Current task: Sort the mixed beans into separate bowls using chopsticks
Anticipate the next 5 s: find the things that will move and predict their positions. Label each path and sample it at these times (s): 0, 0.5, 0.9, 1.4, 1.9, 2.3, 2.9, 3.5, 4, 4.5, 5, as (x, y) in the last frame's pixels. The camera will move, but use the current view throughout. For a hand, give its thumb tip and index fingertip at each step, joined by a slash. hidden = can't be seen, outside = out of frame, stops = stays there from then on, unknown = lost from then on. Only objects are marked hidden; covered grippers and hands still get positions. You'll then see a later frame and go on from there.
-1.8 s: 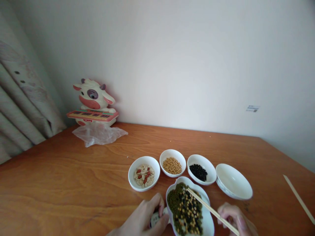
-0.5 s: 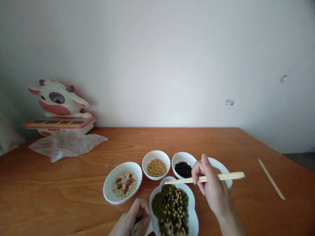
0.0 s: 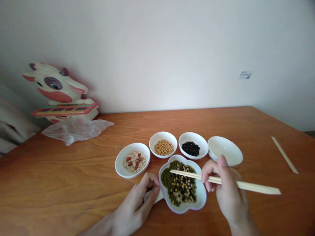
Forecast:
pair of wooden chopsticks: (219, 181) (223, 186) (231, 184) (223, 188) (226, 188) (226, 184) (222, 187) (228, 198) (218, 198) (217, 199) (214, 199)
left hand: (159, 186)/(160, 190) (159, 191)/(157, 188) (158, 191)/(156, 186) (153, 198)/(162, 190) (148, 195)/(159, 181) (155, 196)/(161, 177) (157, 191)/(161, 172) (158, 189)/(159, 179) (157, 189)/(159, 180) stops
right hand: (222, 160)/(205, 186) (223, 163)/(201, 181) (243, 166)/(217, 182) (235, 169)/(211, 189) (234, 166)/(213, 185) (236, 162)/(215, 181) (224, 165)/(201, 179) (241, 176)/(213, 201) (235, 178)/(207, 203) (230, 179)/(210, 206) (220, 177)/(204, 206)

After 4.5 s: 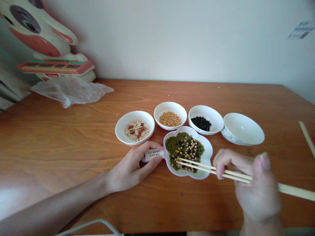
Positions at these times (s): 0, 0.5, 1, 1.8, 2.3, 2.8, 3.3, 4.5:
pair of wooden chopsticks: (237, 176) (234, 176) (234, 176) (249, 163) (247, 166) (257, 167) (264, 167) (265, 166)
flower-shaped dish of mixed beans with handle: (188, 153) (187, 152) (187, 152) (187, 154) (193, 170) (192, 168) (191, 164) (197, 179)
left hand: (161, 158)/(163, 151) (161, 160)/(164, 152) (160, 159)/(163, 152) (156, 155)/(164, 146) (158, 162)/(165, 153) (154, 166)/(162, 156) (151, 165)/(160, 158) (158, 171)/(171, 165)
right hand: (272, 157)/(223, 181) (252, 153)/(215, 180) (250, 155)/(216, 181) (290, 144)/(235, 160) (267, 140)/(224, 163) (292, 143)/(238, 164) (294, 144)/(240, 160) (294, 143)/(247, 162)

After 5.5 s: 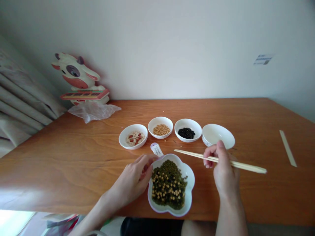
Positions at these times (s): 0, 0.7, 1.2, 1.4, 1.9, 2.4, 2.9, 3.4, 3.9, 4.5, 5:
pair of wooden chopsticks: (217, 160) (214, 160) (216, 160) (216, 160) (214, 161) (201, 153) (192, 153) (181, 139) (182, 141) (185, 143) (181, 145)
flower-shaped dish of mixed beans with handle: (171, 185) (161, 187) (162, 179) (163, 175) (166, 172) (168, 159) (167, 159) (164, 158) stops
left hand: (153, 165)/(159, 159) (148, 165)/(150, 165) (144, 178)/(146, 173) (146, 163)/(150, 161) (158, 200)/(152, 153) (154, 171)/(158, 155) (147, 162)/(142, 169) (146, 162)/(139, 169) (148, 173)/(144, 166) (146, 170)/(142, 165) (145, 162)/(140, 171)
right hand: (220, 142)/(205, 160) (219, 141)/(204, 158) (220, 141)/(206, 158) (220, 141)/(205, 158) (217, 141)/(202, 159) (207, 136)/(198, 152) (202, 138)/(193, 153) (188, 118)/(182, 138) (177, 123)/(171, 146) (182, 127)/(174, 148) (175, 129)/(171, 150)

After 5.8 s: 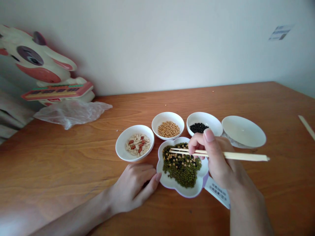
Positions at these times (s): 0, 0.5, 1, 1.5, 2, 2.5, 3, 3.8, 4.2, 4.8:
pair of wooden chopsticks: (215, 154) (219, 156) (216, 157) (218, 158) (218, 159) (216, 159) (221, 157) (219, 156) (224, 156) (238, 154)
yellow soybean: hidden hidden hidden hidden hidden hidden hidden hidden (173, 151) (178, 125)
right hand: (204, 133)/(196, 159) (206, 134)/(197, 161) (201, 136)/(196, 160) (203, 137)/(200, 162) (197, 140)/(201, 161) (196, 139)/(200, 160) (208, 135)/(201, 161) (206, 134)/(199, 159) (214, 133)/(202, 159) (269, 131)/(219, 147)

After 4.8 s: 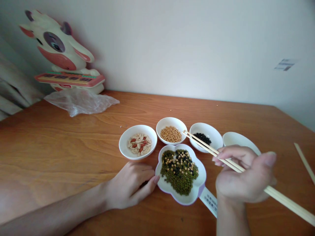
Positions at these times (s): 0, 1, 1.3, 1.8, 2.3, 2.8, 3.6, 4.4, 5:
pair of wooden chopsticks: (239, 169) (221, 161) (224, 161) (237, 179) (223, 172) (219, 171) stops
yellow soybean: (185, 132) (176, 139) (178, 139) hidden hidden hidden hidden hidden hidden
left hand: (157, 179)/(150, 190) (155, 179)/(153, 183) stops
right hand: (269, 152)/(221, 160) (223, 138)/(201, 153) (229, 137)/(202, 153) (241, 153)/(215, 174) (217, 148)/(201, 171) (212, 148)/(200, 171) (219, 148)/(200, 171) (213, 146)/(199, 170) (213, 147)/(198, 170)

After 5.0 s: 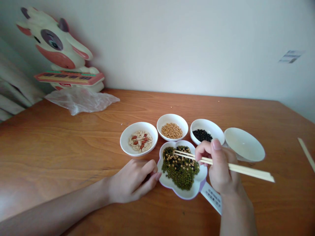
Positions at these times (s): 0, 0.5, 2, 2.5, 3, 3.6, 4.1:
pair of wooden chopsticks: (220, 164) (242, 163) (236, 188) (222, 188) (207, 188) (213, 197) (216, 212)
left hand: (157, 175)/(155, 178) (157, 176)/(155, 179) (157, 176)/(154, 179) (157, 177)/(153, 181) (157, 177)/(151, 185) (160, 173)/(149, 181) (161, 170)/(150, 179)
right hand: (214, 142)/(199, 165) outside/(236, 162) (278, 182)/(235, 189) unknown

